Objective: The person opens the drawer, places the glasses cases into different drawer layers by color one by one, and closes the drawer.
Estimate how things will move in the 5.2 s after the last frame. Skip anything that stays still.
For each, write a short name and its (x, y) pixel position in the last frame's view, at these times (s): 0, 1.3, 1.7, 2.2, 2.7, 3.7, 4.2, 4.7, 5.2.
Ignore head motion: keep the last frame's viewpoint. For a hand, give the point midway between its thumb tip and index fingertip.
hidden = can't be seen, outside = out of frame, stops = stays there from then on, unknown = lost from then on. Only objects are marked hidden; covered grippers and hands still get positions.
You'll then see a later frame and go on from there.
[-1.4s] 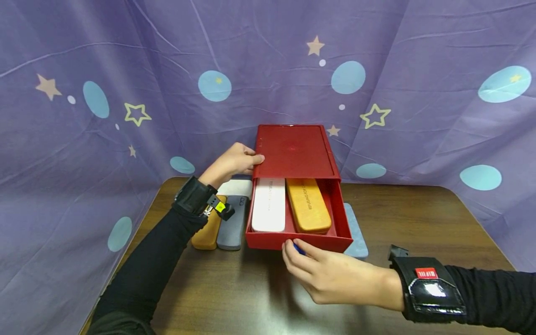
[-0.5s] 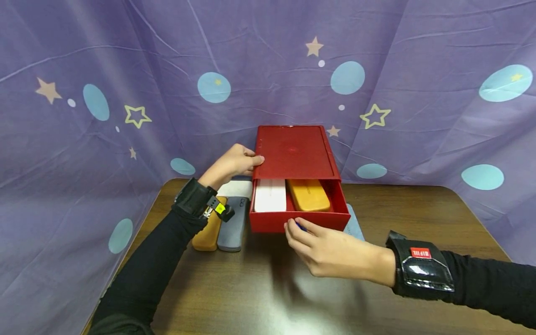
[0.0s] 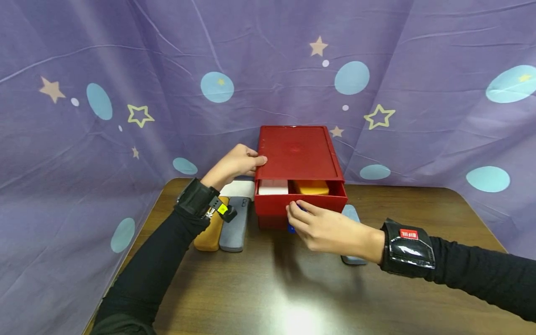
red drawer with blue knob: (301, 198) (301, 187) stops
red drawer with blue knob: (289, 223) (289, 223) (289, 223) (289, 223) (289, 223) (294, 214) (295, 212) (297, 219) (297, 228)
right hand: (306, 223) (298, 201) (298, 202) (295, 213) (291, 226) (296, 219) (294, 227) (297, 246) (298, 269)

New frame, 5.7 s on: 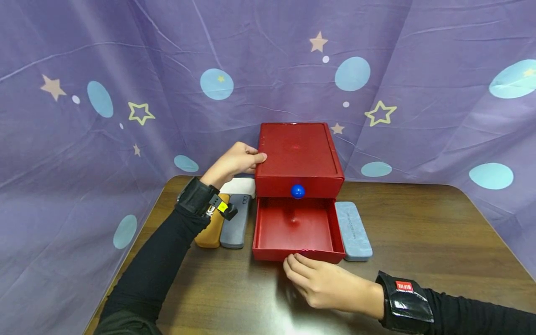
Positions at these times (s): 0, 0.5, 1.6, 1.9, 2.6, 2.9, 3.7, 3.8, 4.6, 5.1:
left hand: (270, 158) (270, 157) (269, 156) (269, 157) (269, 157) (270, 157) (252, 145) (249, 147) (229, 185) (222, 204)
right hand: (300, 282) (300, 287) (298, 293) (298, 295) (296, 299) (296, 249) (334, 142) (337, 140) (337, 150) (335, 152)

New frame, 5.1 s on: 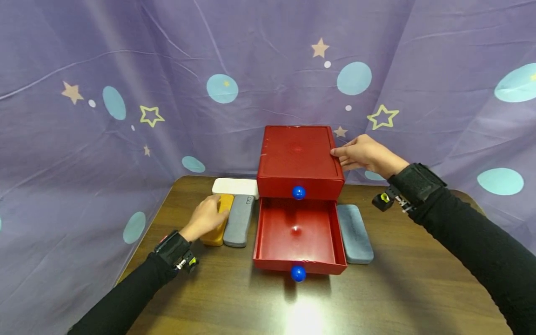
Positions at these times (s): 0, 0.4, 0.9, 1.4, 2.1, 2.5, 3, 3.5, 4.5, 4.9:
yellow glasses case: (218, 220) (220, 218) (220, 216) (218, 216) (216, 216) (215, 216) (211, 215) (210, 215) (219, 204) (235, 212)
left hand: (226, 204) (223, 215) (223, 215) (220, 218) (216, 231) (214, 231) (208, 228) (211, 228) (212, 214) (229, 224)

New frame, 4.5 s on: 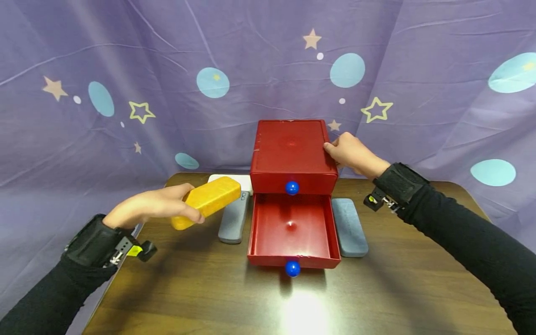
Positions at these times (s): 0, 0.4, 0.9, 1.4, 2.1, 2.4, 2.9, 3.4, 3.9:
yellow glasses case: (207, 202) (223, 209) (256, 220) (282, 221) (294, 218) (295, 216) (301, 217) (304, 220) (306, 219)
left hand: (204, 212) (221, 221) (254, 235) (286, 234) (303, 227) (304, 225) (313, 227) (318, 232) (320, 228)

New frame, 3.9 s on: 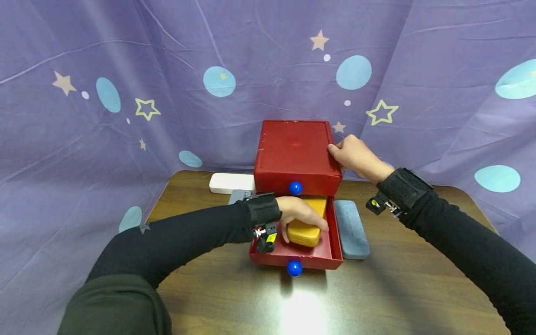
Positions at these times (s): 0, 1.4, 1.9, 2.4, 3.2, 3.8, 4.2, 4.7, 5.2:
left hand: (322, 229) (325, 230) (322, 232) (322, 232) (316, 228) (312, 228) (305, 211) (281, 179) (248, 170)

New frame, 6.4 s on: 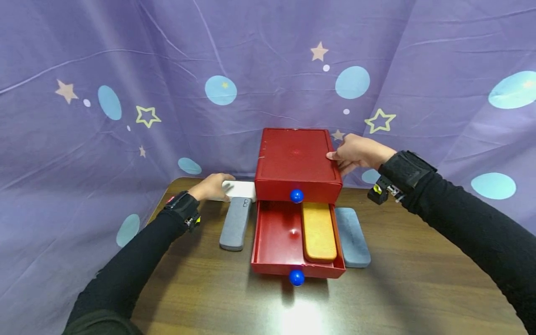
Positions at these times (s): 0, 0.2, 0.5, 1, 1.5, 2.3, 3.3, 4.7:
white glasses case: (233, 190) (234, 190) (236, 189) (236, 188) (236, 189) (233, 190) (220, 194) (215, 205)
left hand: (236, 191) (235, 191) (236, 191) (237, 190) (236, 193) (232, 197) (221, 200) (215, 212)

